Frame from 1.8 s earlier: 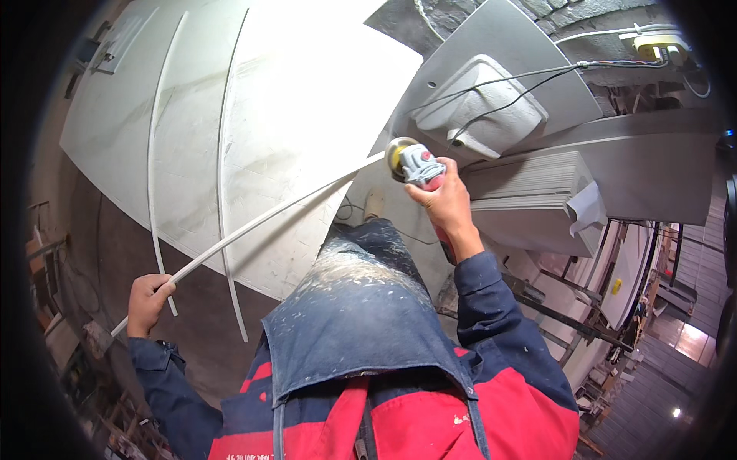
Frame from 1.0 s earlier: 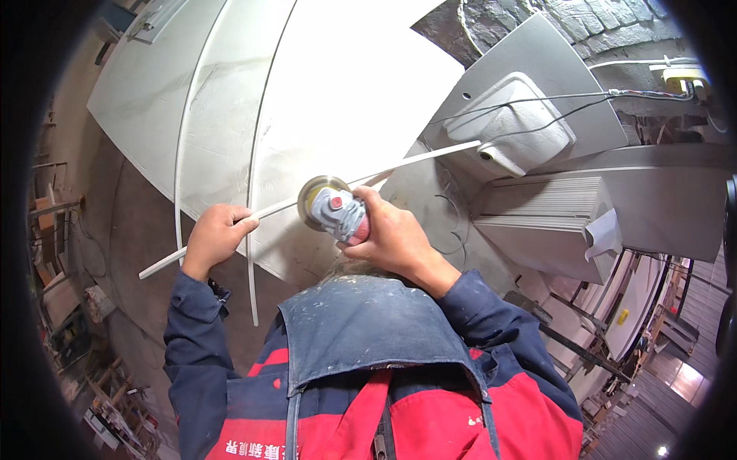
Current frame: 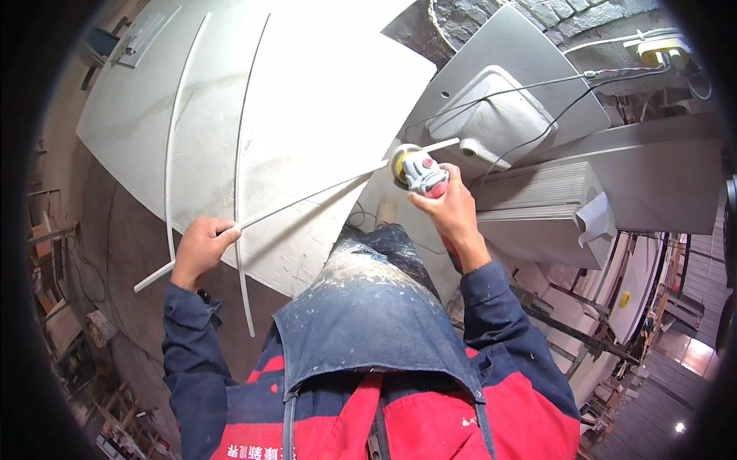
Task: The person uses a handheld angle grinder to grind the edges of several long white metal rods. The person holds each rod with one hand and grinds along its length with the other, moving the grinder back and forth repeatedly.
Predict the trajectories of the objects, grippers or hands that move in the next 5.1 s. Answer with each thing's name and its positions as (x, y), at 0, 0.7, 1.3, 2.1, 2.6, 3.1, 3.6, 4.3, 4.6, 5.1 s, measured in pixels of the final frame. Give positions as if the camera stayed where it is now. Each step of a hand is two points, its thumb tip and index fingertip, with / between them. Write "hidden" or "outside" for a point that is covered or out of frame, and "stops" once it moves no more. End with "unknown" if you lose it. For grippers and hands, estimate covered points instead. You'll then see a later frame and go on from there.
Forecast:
red angle grinder: (431, 183) (408, 194) (378, 214) (440, 177) (459, 164) (469, 193) (496, 224) (495, 220) (483, 219) (419, 212)
long white rod: (296, 202) (285, 208) (269, 213) (262, 220) (271, 212) (126, 112) (262, 172) (290, 180) (290, 182) (282, 196)
left hand: (233, 234)/(229, 234) (201, 254)/(196, 260) (181, 266)/(175, 273) (179, 272)/(177, 278) (179, 268)/(176, 275) (178, 198)/(194, 183) (283, 170)/(285, 161) (291, 176)/(305, 184) (216, 195)/(215, 185) (231, 220)/(222, 216)
right hand: (409, 199)/(438, 169) (394, 213)/(420, 176) (370, 235)/(392, 192) (421, 189)/(449, 163) (440, 169)/(468, 154) (460, 185)/(479, 179) (494, 210)/(509, 206) (494, 208)/(513, 198) (478, 214)/(501, 198) (398, 233)/(429, 192)

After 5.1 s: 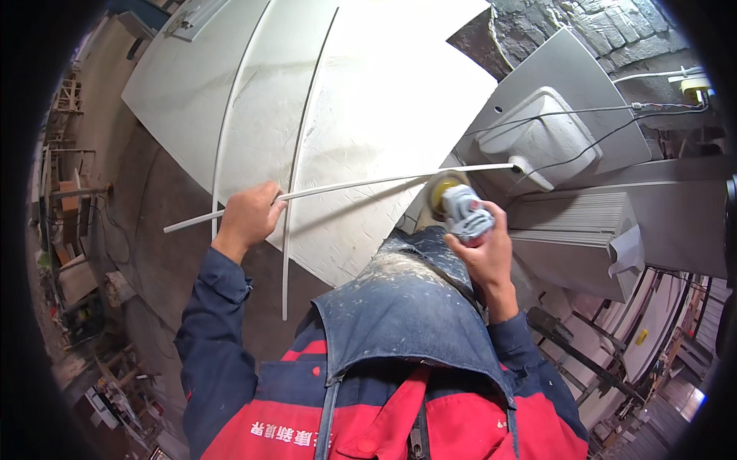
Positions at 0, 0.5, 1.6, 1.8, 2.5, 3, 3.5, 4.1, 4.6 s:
red angle grinder: (469, 221) (382, 228) (477, 201) (460, 211) (443, 210) (486, 198) (444, 211) (511, 190) (501, 230)
long white rod: (336, 187) (327, 199) (347, 194) (339, 196) (332, 202) (331, 202) (313, 212) (314, 214) (220, 115)
left hand: (282, 204)/(273, 199) (292, 214)/(282, 213) (286, 217)/(282, 210) (275, 221)/(272, 214) (254, 235)/(252, 228) (253, 234)/(251, 227) (239, 247)/(238, 240) (245, 247)/(243, 243) (217, 219)/(215, 215)
right hand: (447, 238)/(480, 203) (376, 251)/(390, 198) (459, 212)/(488, 188) (440, 228)/(469, 196) (427, 229)/(453, 191) (466, 210)/(494, 186) (429, 232)/(456, 196) (496, 188)/(521, 176) (497, 220)/(512, 217)

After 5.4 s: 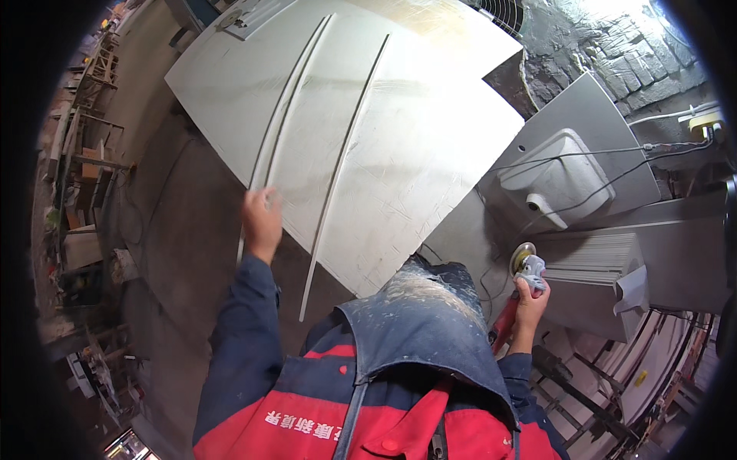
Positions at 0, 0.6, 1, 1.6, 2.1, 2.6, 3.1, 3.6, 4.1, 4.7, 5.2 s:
red angle grinder: (523, 287) (516, 306) (508, 347) (506, 348) (505, 350) (505, 371) (491, 391) (498, 375) (495, 370) (490, 363) (482, 371)
long white rod: (336, 172) (339, 210) (361, 249) (366, 240) (372, 239) (397, 230) (406, 215) (461, 144) (367, 244) (388, 276) (377, 233)
left hand: (279, 200)/(271, 189) (315, 285)/(325, 290) (343, 305)/(351, 307) (355, 308)/(367, 309) (378, 307)/(384, 305) (370, 227)/(377, 219) (383, 170)/(385, 167) (446, 151)/(447, 145) (361, 198)/(363, 202) (394, 296)/(390, 302) (378, 232)/(359, 229)
right hand: (519, 279)/(536, 276) (512, 304)/(529, 294) (505, 343)/(522, 332) (501, 345)/(520, 334) (499, 346)/(519, 334) (506, 366)/(521, 361) (494, 383)/(506, 382) (499, 367)/(514, 363) (498, 364)/(512, 351) (496, 353)/(501, 336) (503, 345)/(478, 342)

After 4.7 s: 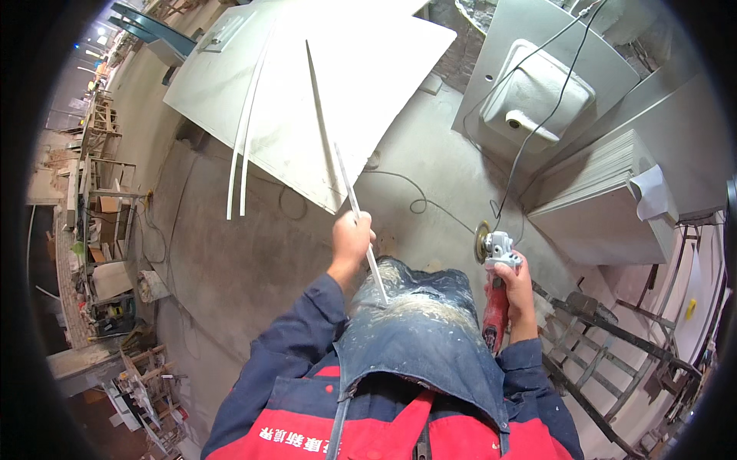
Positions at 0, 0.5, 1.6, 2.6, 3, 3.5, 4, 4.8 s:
red angle grinder: (496, 282) (483, 285) (417, 299) (415, 296) (415, 293) (414, 287) (412, 276) (409, 259)
long white rod: (346, 178) (337, 154) (338, 163) stops
left hand: (366, 211)/(367, 222) (345, 159)/(332, 164) (343, 210)/(351, 156) stops
right hand: (497, 264)/(504, 250) (500, 247)/(471, 252) (410, 264)/(399, 266) (405, 263)/(397, 266) (404, 259)/(395, 265) (402, 253)/(394, 260) (399, 242)/(391, 250) (395, 220)/(388, 232)

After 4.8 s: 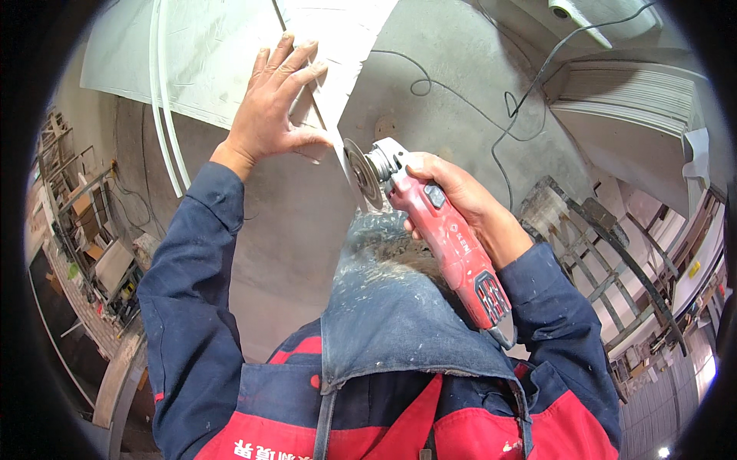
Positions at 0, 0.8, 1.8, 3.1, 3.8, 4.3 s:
red angle grinder: (434, 221) (446, 256) (439, 238) (432, 218) (440, 237) (436, 233)
long white rod: (305, 78) (308, 79) (308, 80) (311, 94) (308, 96) (310, 105)
left hand: (331, 145)/(327, 66) (322, 127)/(316, 48) (325, 129)/(321, 51) (330, 149)/(323, 72) (315, 139)/(306, 57) (313, 121)/(301, 49)
right hand: (408, 161)/(397, 174) (421, 198)/(409, 209) (414, 177)/(396, 185) (404, 149)/(390, 165) (415, 173)/(401, 193) (407, 174)/(393, 187)

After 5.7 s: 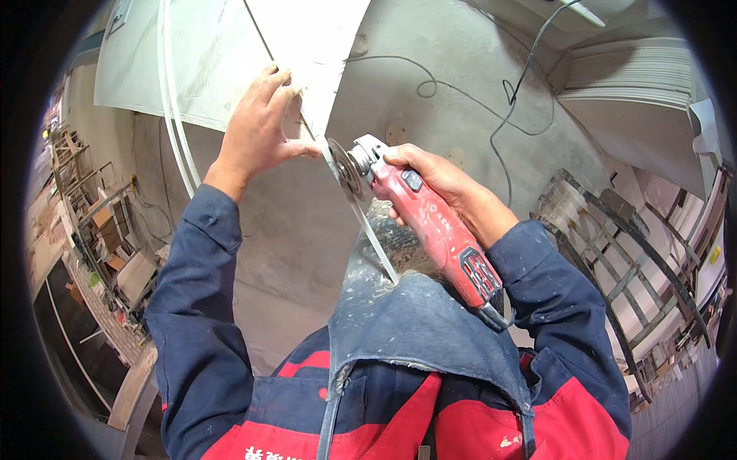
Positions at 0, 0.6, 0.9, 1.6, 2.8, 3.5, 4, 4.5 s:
red angle grinder: (421, 212) (427, 217) (425, 221) (420, 211) (477, 208) (489, 206) (485, 195) (441, 236)
long white rod: (305, 121) (301, 123) (304, 125) (308, 140) (300, 138) (289, 128) (299, 129) (336, 159)
left hand: (317, 149)/(297, 85) (298, 134)/(288, 69) (300, 124)/(288, 65) (309, 152)/(292, 86) (346, 213)/(351, 202) (317, 190)/(334, 181) (332, 176)/(338, 168) (369, 227)/(371, 213)
right hand: (386, 152)/(377, 170) (395, 156)/(384, 178) (392, 162)/(383, 182) (383, 149)/(374, 170) (470, 148)/(447, 164) (478, 149)/(458, 157) (475, 134)/(453, 142) (424, 182)/(408, 184)

